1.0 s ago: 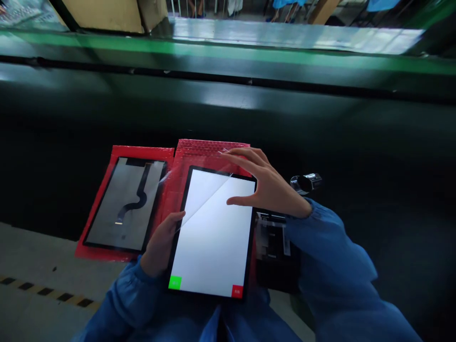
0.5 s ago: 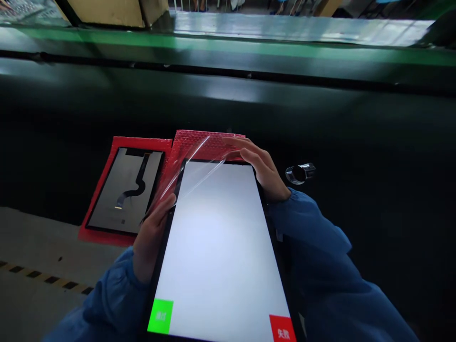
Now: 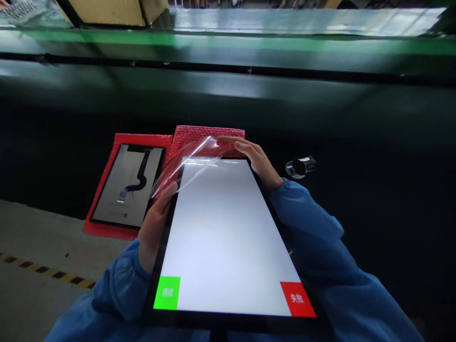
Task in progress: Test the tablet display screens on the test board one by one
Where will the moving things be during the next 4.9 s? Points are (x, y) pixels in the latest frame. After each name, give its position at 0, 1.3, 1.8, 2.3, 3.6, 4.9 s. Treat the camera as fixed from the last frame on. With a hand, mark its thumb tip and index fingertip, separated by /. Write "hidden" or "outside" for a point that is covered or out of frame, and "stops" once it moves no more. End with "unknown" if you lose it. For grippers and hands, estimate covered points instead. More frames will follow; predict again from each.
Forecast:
tablet display screen: (222, 237) (211, 207) (210, 206) (209, 205) (201, 207) (195, 198)
clear protective film: (191, 163) (233, 196) (183, 230) (208, 211) hidden hidden
left hand: (169, 193)/(168, 179) (186, 190)/(191, 192) unknown
right hand: (234, 141)/(219, 142) (263, 121)/(244, 151) (178, 322)/(142, 297) (295, 166)/(360, 85) (271, 204)/(265, 199) (241, 162)/(224, 155)

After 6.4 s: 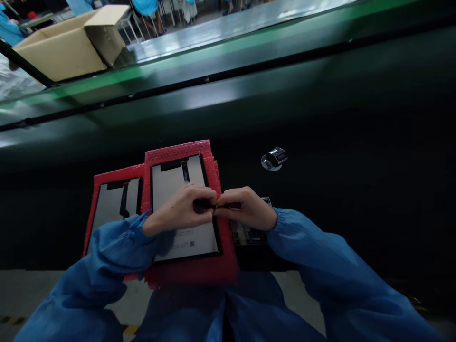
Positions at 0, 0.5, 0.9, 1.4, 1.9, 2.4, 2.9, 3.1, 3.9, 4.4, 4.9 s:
tablet display screen: (184, 207) (184, 207) (184, 207) (184, 207) (184, 207) (151, 218) (116, 215) stops
red bubble wrap sleeve: (185, 214) (185, 214) (185, 214) (185, 214) (185, 214) (153, 223) (115, 218) stops
orange test board ribbon cable: (227, 207) (225, 206) (226, 207) (231, 202) (245, 211) (245, 211) (242, 211) (245, 213) (230, 207) (220, 209) (218, 208)
left hand: (210, 210)/(208, 212) (206, 207)/(208, 211) (208, 209)/(208, 212) (194, 200)/(197, 208) (150, 204)/(149, 209) (117, 209)/(117, 214) (89, 214)/(87, 217) (106, 198)/(109, 194) (168, 167)/(176, 178) (164, 183)/(163, 199) (204, 202)/(199, 206)
right hand: (212, 213)/(213, 213) (215, 208)/(213, 211) (215, 209)/(214, 212) (227, 196)/(222, 200) (274, 145)/(274, 139) (287, 148)/(290, 141) (237, 212)/(227, 195) (239, 216)/(225, 200) (223, 210)/(223, 213) (210, 209)/(208, 210) (208, 212)/(209, 213)

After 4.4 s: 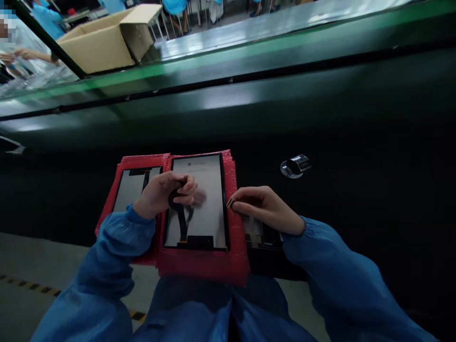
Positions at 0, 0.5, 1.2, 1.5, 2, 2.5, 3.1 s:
left hand: (188, 176)/(185, 191) (224, 199)/(218, 202) (227, 208)/(226, 215) (226, 205)/(224, 214) (226, 205)/(224, 215) (227, 207)/(225, 217) (176, 201)/(182, 201)
right hand: (230, 207)/(226, 208) (228, 209)/(227, 211) (229, 209)/(227, 211) (230, 208)/(229, 211) (229, 208)/(229, 212) (227, 209)/(227, 211) (234, 206)/(232, 197)

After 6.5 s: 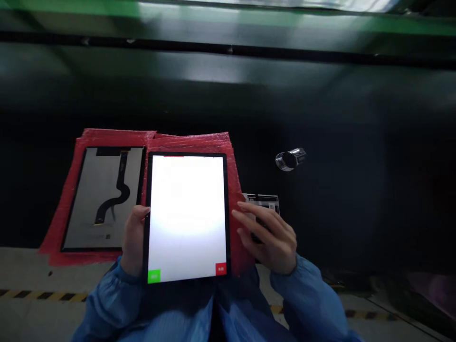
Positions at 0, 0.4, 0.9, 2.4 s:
tablet display screen: (187, 217) (188, 217) (188, 218) (185, 236)
clear protective film: hidden hidden (186, 218) (115, 186)
left hand: (153, 207)/(159, 216) (156, 206)/(164, 214) (152, 210)/(164, 214) (141, 224)/(131, 232)
right hand: (244, 223)/(234, 213) (216, 242)/(206, 226) (223, 153)/(228, 162) (177, 189)/(161, 128)

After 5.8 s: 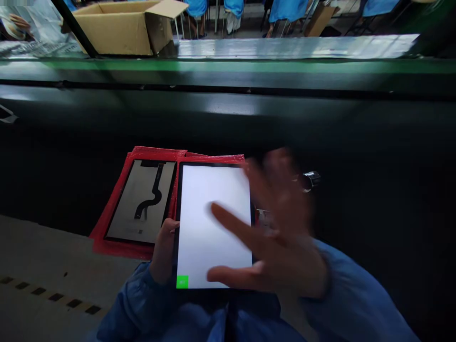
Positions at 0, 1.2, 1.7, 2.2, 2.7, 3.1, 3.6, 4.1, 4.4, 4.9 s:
tablet display screen: (215, 226) (180, 218) (178, 229) (177, 201) (173, 131) (213, 220) (218, 223) stops
left hand: (183, 222)/(191, 227) (157, 221)/(152, 224) (145, 228)/(141, 228) unknown

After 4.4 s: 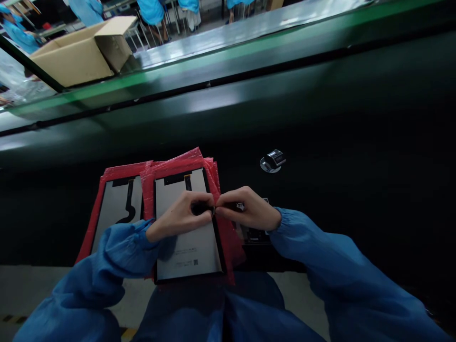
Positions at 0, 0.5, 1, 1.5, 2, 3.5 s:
tablet display screen: (187, 224) (187, 224) (187, 224) (156, 229) (118, 224) (118, 224)
red bubble wrap sleeve: (191, 217) (191, 217) (191, 217) (156, 221) (116, 219) (116, 219)
orange test board ribbon cable: (227, 207) (230, 205) (248, 212) (248, 212) (248, 212) (220, 215)
left hand: (210, 213)/(210, 215) (192, 208)/(196, 211) (153, 225)/(151, 226) (115, 212)/(119, 213) (82, 201)/(78, 196) (145, 220)/(177, 257)
right hand: (214, 211)/(216, 217) (223, 198)/(221, 202) (269, 151)/(272, 145) (271, 151)/(275, 146) (240, 221)/(229, 210) (207, 215)/(205, 216)

